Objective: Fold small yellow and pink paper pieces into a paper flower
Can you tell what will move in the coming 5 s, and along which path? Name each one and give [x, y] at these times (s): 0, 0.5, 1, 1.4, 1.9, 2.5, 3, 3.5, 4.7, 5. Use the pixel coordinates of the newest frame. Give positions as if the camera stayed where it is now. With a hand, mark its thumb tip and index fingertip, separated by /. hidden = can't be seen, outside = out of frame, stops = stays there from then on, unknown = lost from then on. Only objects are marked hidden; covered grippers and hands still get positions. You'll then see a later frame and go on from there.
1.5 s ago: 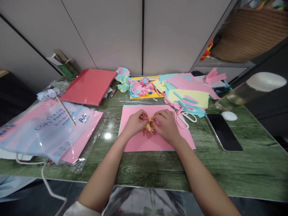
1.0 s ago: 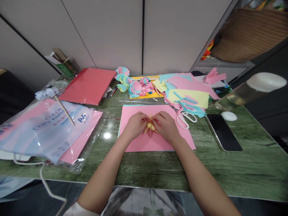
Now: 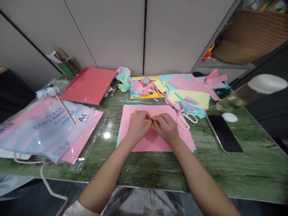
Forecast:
yellow and pink paper flower: [152, 120] [150, 121] [153, 120] [154, 113] [152, 112] [150, 112] [149, 117] [150, 116] [152, 112] [153, 112]
left hand: [150, 120]/[150, 120] [146, 119]/[149, 119] [154, 120]/[154, 112] [153, 117]/[150, 106] [148, 113]/[148, 104] [152, 118]/[150, 105] [147, 117]/[146, 104] [145, 113]/[144, 103] [151, 116]/[151, 116] [152, 117]/[150, 116]
right hand: [156, 120]/[152, 120] [154, 120]/[152, 118] [160, 116]/[156, 116] [164, 112]/[159, 109] [161, 116]/[156, 108] [160, 117]/[154, 111] [161, 114]/[160, 109] [157, 117]/[156, 117] [157, 120]/[155, 119] [157, 120]/[156, 121]

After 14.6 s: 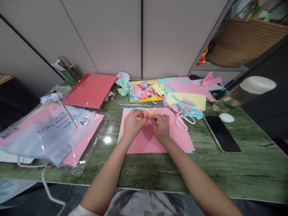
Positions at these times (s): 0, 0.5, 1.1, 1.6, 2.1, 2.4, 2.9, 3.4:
yellow and pink paper flower: [149, 114] [151, 113] [153, 111] [154, 111] [154, 111] [155, 111] [158, 109] [155, 112]
left hand: [145, 118]/[146, 118] [147, 116]/[147, 113] [150, 118]/[150, 115] [155, 122]/[154, 113] [161, 126]/[154, 114] [160, 127]/[152, 114] [158, 126]/[157, 111] [153, 119]/[148, 114]
right hand: [152, 118]/[150, 118] [154, 118]/[153, 118] [157, 118]/[154, 117] [159, 116]/[158, 115] [159, 118]/[160, 117] [160, 118]/[159, 117] [162, 117]/[160, 115] [158, 118]/[158, 117]

